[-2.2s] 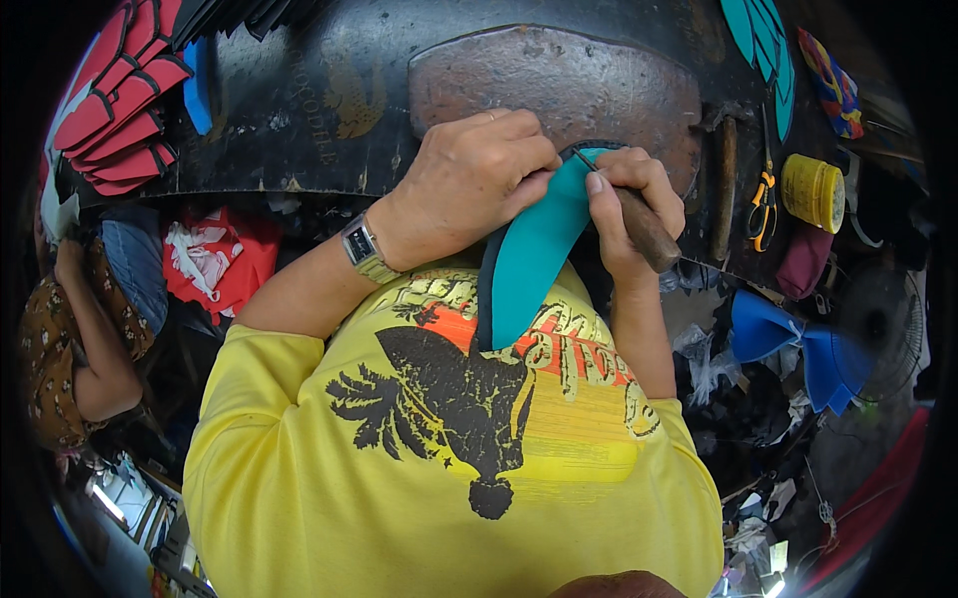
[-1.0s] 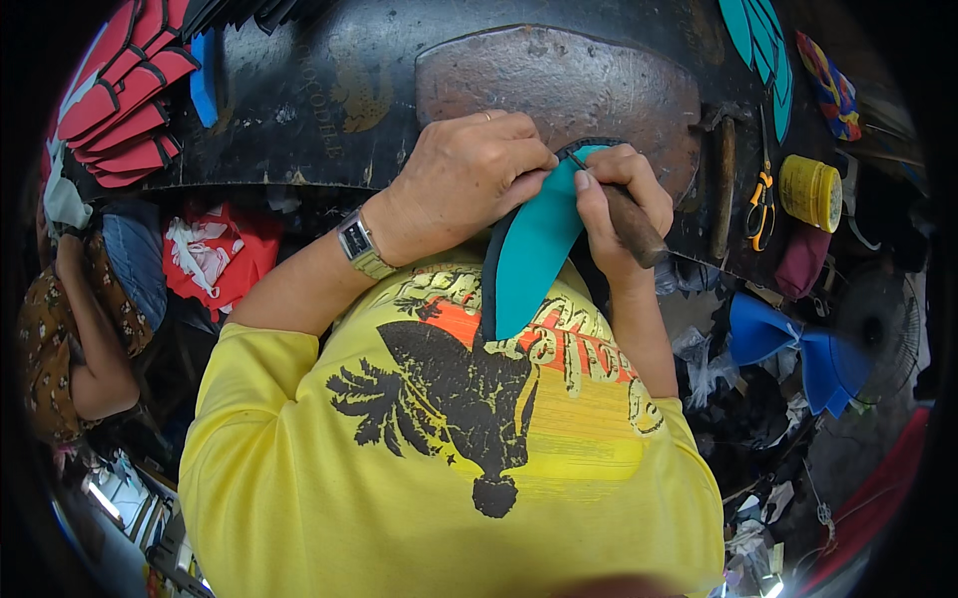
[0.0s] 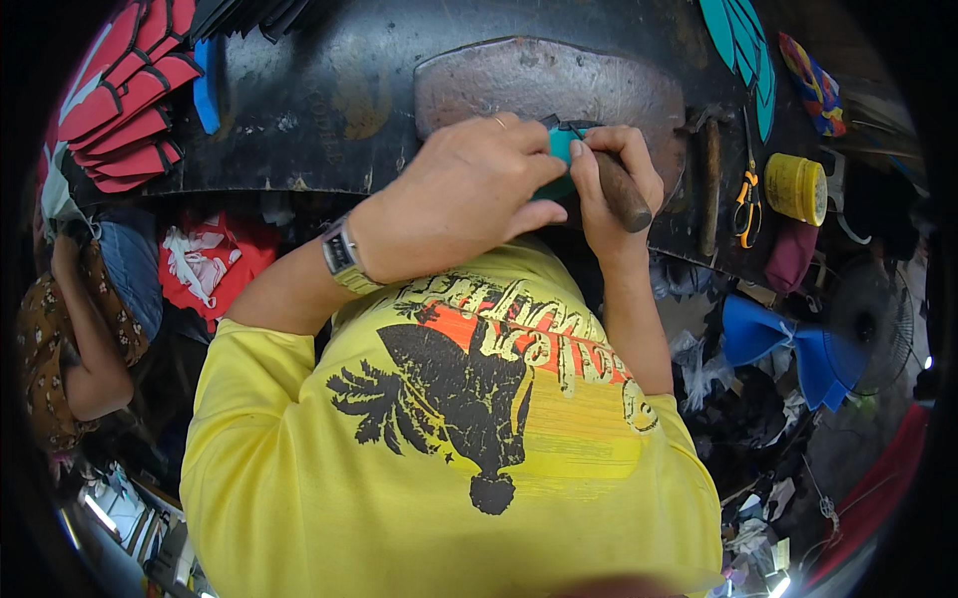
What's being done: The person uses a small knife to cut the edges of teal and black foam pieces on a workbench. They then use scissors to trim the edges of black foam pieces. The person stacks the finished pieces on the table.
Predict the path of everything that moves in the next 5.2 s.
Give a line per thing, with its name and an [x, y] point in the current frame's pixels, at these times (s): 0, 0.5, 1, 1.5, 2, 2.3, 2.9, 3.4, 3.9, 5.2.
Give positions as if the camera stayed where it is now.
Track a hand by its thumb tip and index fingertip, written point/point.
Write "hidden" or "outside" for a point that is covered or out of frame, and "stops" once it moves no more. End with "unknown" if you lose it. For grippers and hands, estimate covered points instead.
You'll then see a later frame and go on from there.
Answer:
small wooden-handled knife: [617, 185] [707, 199] [640, 239] [713, 277] [663, 287] [741, 305] [625, 292] [632, 275] [662, 232] [678, 250]
wooden-handled hammer: [709, 167] [710, 152] [622, 156] [724, 175] [674, 216] [762, 222] [637, 204] [640, 201] [670, 166] [682, 183]
teal and black foam piece: [557, 152] [572, 153] [568, 157] [572, 157] [556, 159] [556, 152] [528, 135] [535, 133] [534, 135] [536, 116]
left hand: [542, 210]/[553, 169] [547, 214]/[573, 167] [536, 232]/[581, 172] [533, 230]/[579, 173] [503, 211]/[561, 163] [503, 129]/[524, 103] [518, 126]/[524, 97] [518, 124]/[525, 94] [524, 127]/[528, 98] [518, 107]/[539, 69]
right hand: [575, 146]/[588, 148] [702, 177]/[722, 180] [624, 206]/[646, 162] [666, 219]/[703, 182] [653, 252]/[683, 214] [712, 261]/[758, 230] [631, 248]/[659, 216] [619, 235]/[644, 199] [670, 201]/[704, 157] [666, 221]/[692, 189]

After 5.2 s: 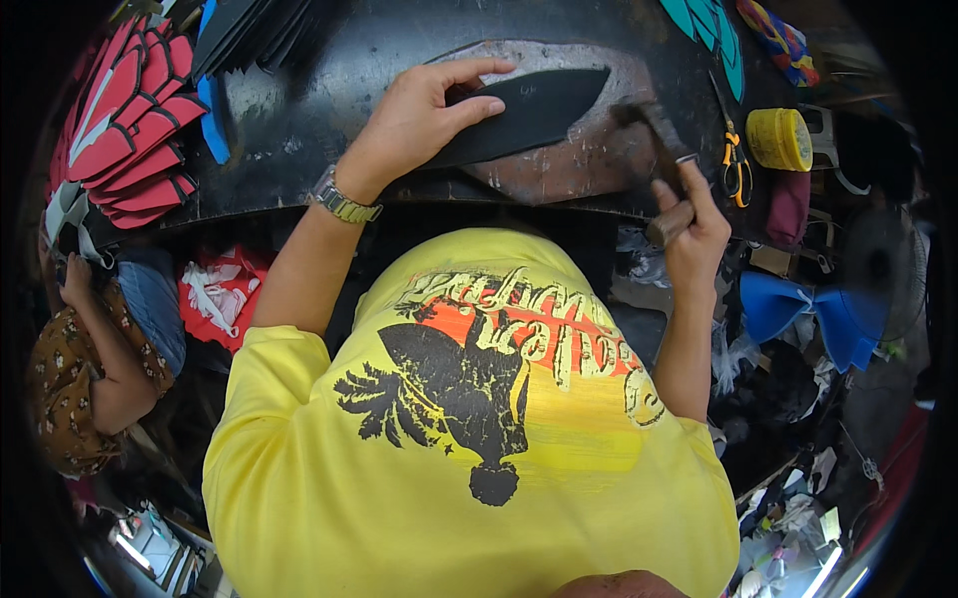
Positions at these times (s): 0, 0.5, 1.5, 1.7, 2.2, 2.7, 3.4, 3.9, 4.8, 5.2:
small wooden-handled knife: [672, 221] [681, 61] [599, 3] [605, 6] [601, 6] [617, 1] [641, 1] [664, 1] [593, 17] [572, 17]
wooden-handled hammer: [663, 154] [712, 164] stops
teal and black foam piece: [512, 114] [588, 32] outside [527, 2] [529, 3] [544, 38] [546, 51] [561, 59] outside outside
left hand: [493, 107]/[507, 70] [575, 19]/[582, 3] outside outside outside outside outside [566, 5]/[579, 5] outside outside
right hand: [656, 195]/[674, 159] [632, 31]/[629, 33] outside outside/[552, 7] outside/[552, 2] outside outside outside outside/[569, 6] [547, 5]/[556, 6]

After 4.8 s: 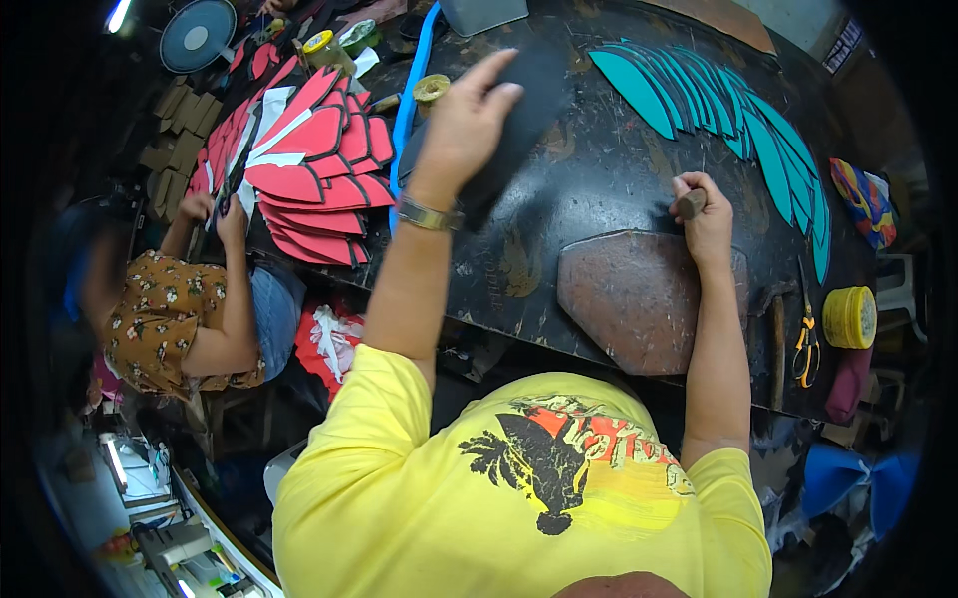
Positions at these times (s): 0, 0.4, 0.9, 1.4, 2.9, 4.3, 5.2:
small wooden-handled knife: [692, 202] [677, 201] [669, 207] [674, 203] [766, 256] stops
teal and black foam piece: [516, 117] [479, 92] [467, 105] [475, 99] stops
left hand: [533, 100]/[530, 66] [462, 111]/[439, 85] [468, 158]/[423, 123] [472, 135]/[418, 99] [729, 239]/[735, 224] [666, 221]/[676, 189] [663, 168]/[652, 130]
right hand: [676, 178]/[679, 184] [662, 183]/[669, 183] [658, 189]/[664, 186] [676, 192]/[675, 181] [776, 213]/[769, 191] [791, 150]/[797, 142] [681, 108]/[706, 80]

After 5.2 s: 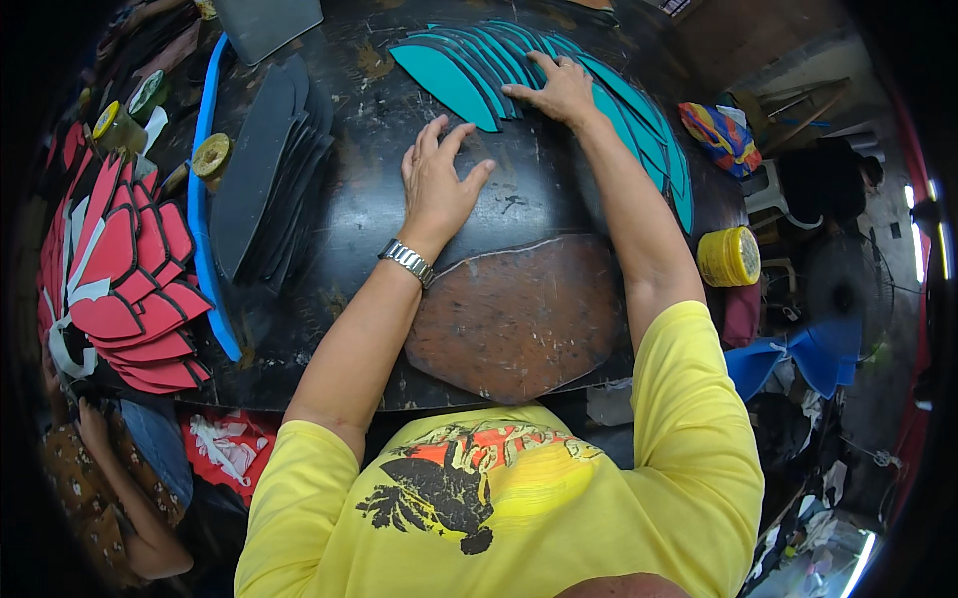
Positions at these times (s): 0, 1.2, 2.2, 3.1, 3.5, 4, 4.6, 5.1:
orange and black scissors: [685, 277] [685, 277] [685, 277] [685, 277] [680, 264] [680, 268] [607, 347] [581, 378]
stack of teal and black foam pieces: [472, 72] [438, 75] [555, 303] [542, 236] [526, 219] [508, 244] stops
black leaf-shaped foam piece: hidden hidden hidden [538, 182] [518, 190] [537, 196] [547, 190] [579, 270]
left hand: [492, 168]/[474, 127] [478, 168]/[462, 125] [459, 134]/[548, 176] [497, 188]/[486, 124] [474, 168]/[481, 104] [505, 217]/[497, 166] [522, 212]/[499, 183] [545, 286]/[545, 264]
right hand: [504, 89]/[531, 52] [460, 78]/[528, 29] [591, 208]/[604, 168] [634, 294]/[649, 266] [674, 301]/[687, 286] [682, 302]/[690, 296] [602, 384]/[593, 369] [589, 416]/[577, 401]

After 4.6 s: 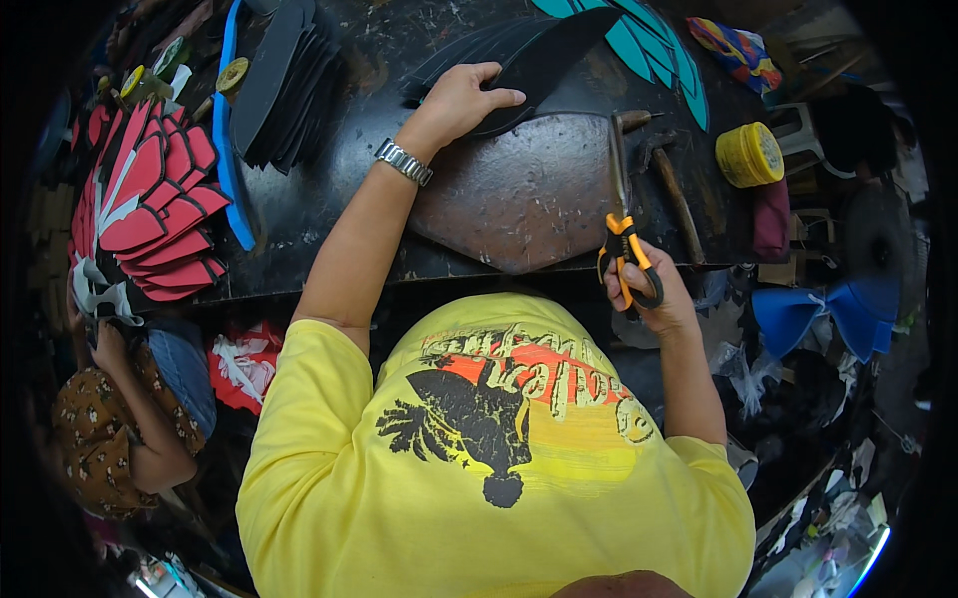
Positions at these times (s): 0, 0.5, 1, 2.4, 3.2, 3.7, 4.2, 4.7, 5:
orange and black scissors: [620, 224] [593, 256] [597, 282] [588, 246] [598, 262] [594, 267] [596, 282] stops
black leaf-shaped foam piece: [539, 67] [562, 118] [543, 149] [381, 119] [371, 145] stops
black leaf-shaped foam piece: hidden [513, 81] [513, 81] [513, 81] [553, 61] [548, 87] [560, 136] [554, 148] [553, 150]
left hand: [523, 97]/[502, 79] [543, 150]/[545, 137] [534, 172]/[540, 150] [390, 145]/[356, 104] [536, 91]/[520, 69] [534, 118]/[540, 103] [548, 160]/[550, 150] [549, 165]/[554, 154] [549, 168]/[554, 159]
right hand: [617, 265]/[609, 255] [604, 298]/[594, 291] [612, 327]/[601, 303] [587, 291]/[607, 282] [595, 300]/[599, 299] [595, 313]/[594, 297] [607, 328]/[592, 299] [604, 331]/[598, 306] [603, 331]/[600, 308]

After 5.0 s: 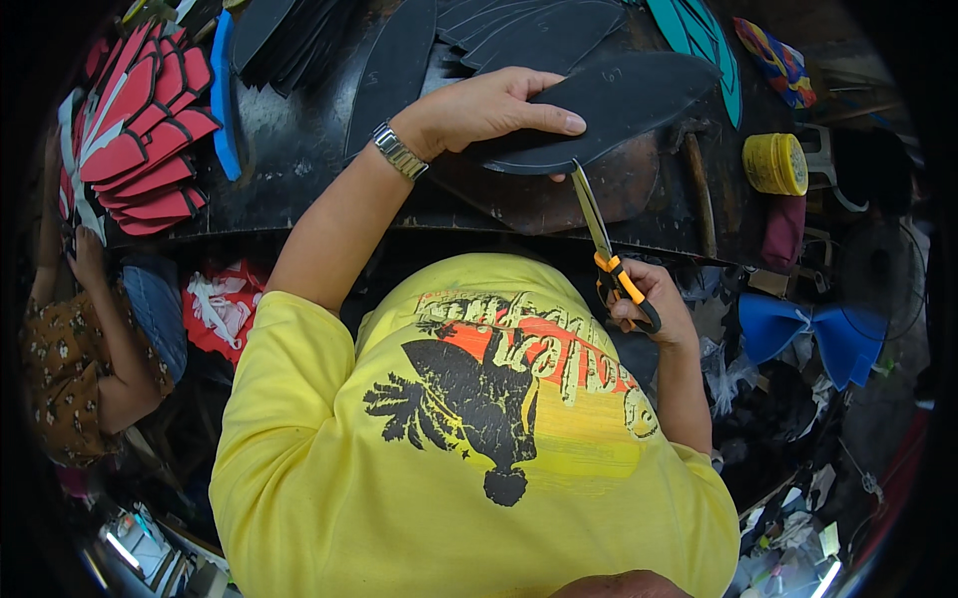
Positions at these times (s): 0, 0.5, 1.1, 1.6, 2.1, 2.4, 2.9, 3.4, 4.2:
orange and black scissors: [606, 260] [603, 261] [604, 253] [617, 208] [614, 222] [619, 221] [605, 236] [595, 241] [603, 248]
black leaf-shaped foam piece: [599, 108] [597, 111] [590, 104] [372, 46] stops
black leaf-shaped foam piece: [549, 39] [549, 39] [549, 39] [549, 39] [573, 36] [591, 38] [616, 56] [607, 53] [616, 102]
left hand: [584, 127]/[585, 120] [585, 130]/[586, 125] [574, 117]/[569, 106] [392, 77]/[366, 22] [554, 60]/[538, 9] [565, 63]/[548, 31] [560, 76]/[555, 63] [544, 83]/[509, 81] [574, 138]/[579, 104]
right hand: [607, 309]/[605, 284] [610, 309]/[597, 281] [596, 303]/[614, 284] [597, 250]/[615, 248] [592, 264]/[612, 260] [599, 264]/[610, 256] [595, 279]/[597, 268] [586, 288]/[591, 275] [598, 299]/[600, 281]

